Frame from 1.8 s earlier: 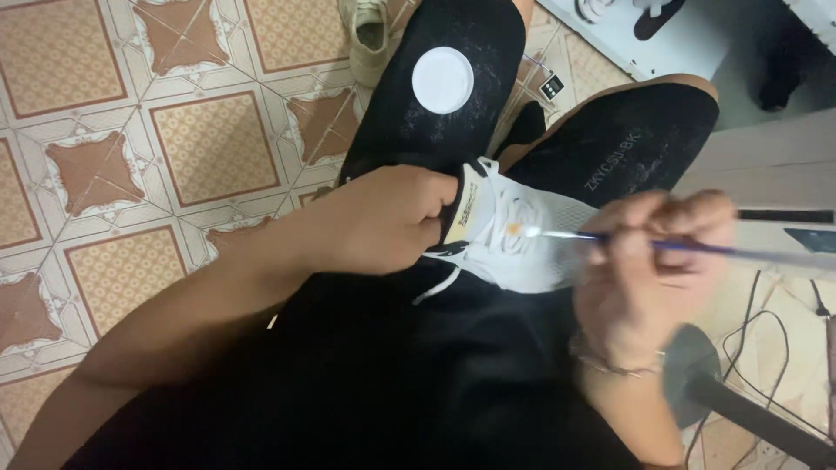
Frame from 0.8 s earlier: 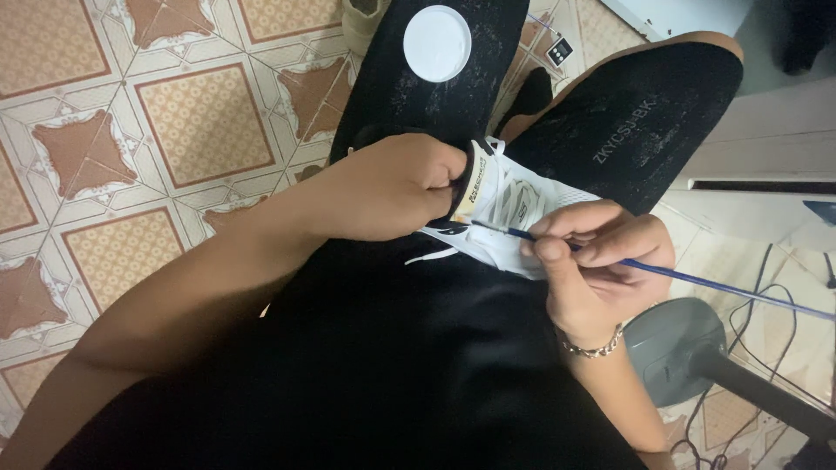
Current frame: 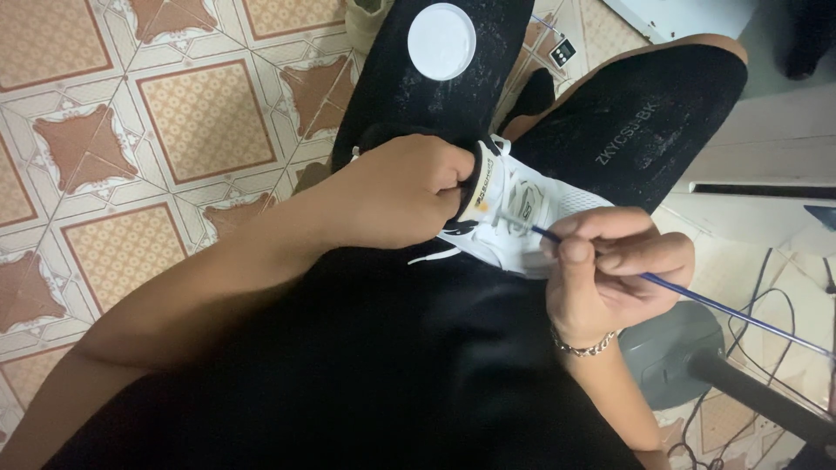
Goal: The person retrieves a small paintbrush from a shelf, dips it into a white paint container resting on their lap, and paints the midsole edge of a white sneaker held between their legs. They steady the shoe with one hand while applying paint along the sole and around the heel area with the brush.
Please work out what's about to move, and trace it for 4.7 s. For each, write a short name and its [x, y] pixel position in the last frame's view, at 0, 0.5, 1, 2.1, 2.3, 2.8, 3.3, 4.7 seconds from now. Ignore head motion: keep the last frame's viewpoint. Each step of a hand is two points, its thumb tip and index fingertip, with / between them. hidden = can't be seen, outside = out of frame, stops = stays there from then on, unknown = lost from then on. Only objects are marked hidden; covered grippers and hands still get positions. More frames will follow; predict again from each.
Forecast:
left hand: [447, 197]/[459, 213] [447, 198]/[447, 213] [447, 204]/[439, 219] [440, 205]/[445, 218] [438, 204]/[447, 220] [439, 202]/[447, 216] [437, 204]/[439, 218] [449, 199]/[460, 215]

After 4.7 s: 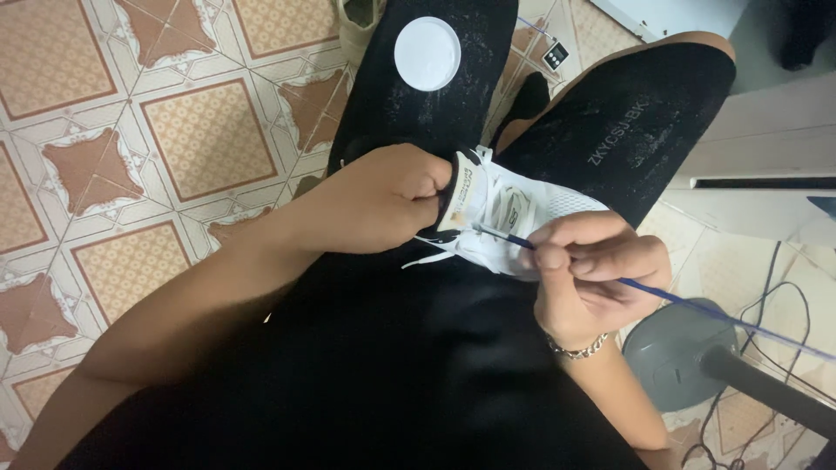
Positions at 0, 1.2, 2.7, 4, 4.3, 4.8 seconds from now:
thin blue paintbrush: [645, 289] [634, 289] [634, 280] [654, 267] [662, 276] [665, 293]
left hand: [435, 204]/[449, 220] [437, 197]/[442, 214] [434, 200]/[436, 217] [431, 204]/[438, 215] [432, 207]/[446, 216] [425, 208]/[430, 220]
right hand: [544, 241]/[587, 254] [530, 256]/[581, 260] [539, 244]/[581, 259] [550, 221]/[589, 243] [548, 222]/[590, 242] [547, 230]/[584, 251]

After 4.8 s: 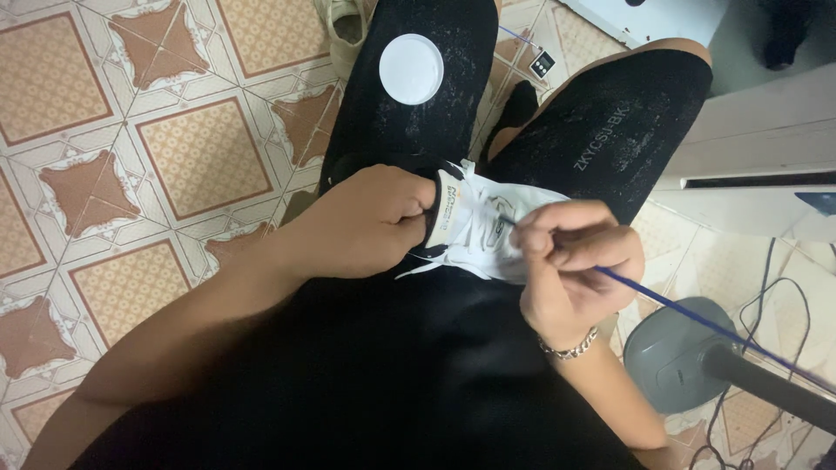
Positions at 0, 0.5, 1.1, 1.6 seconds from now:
thin blue paintbrush: [650, 294] [641, 287] [646, 293] [679, 231]
left hand: [416, 219]/[422, 230] [421, 224]/[433, 229] [416, 223]/[422, 231] [426, 219]/[449, 223]
right hand: [534, 237]/[571, 256] [531, 248]/[570, 262] [531, 245]/[567, 260] [612, 203]/[654, 220]

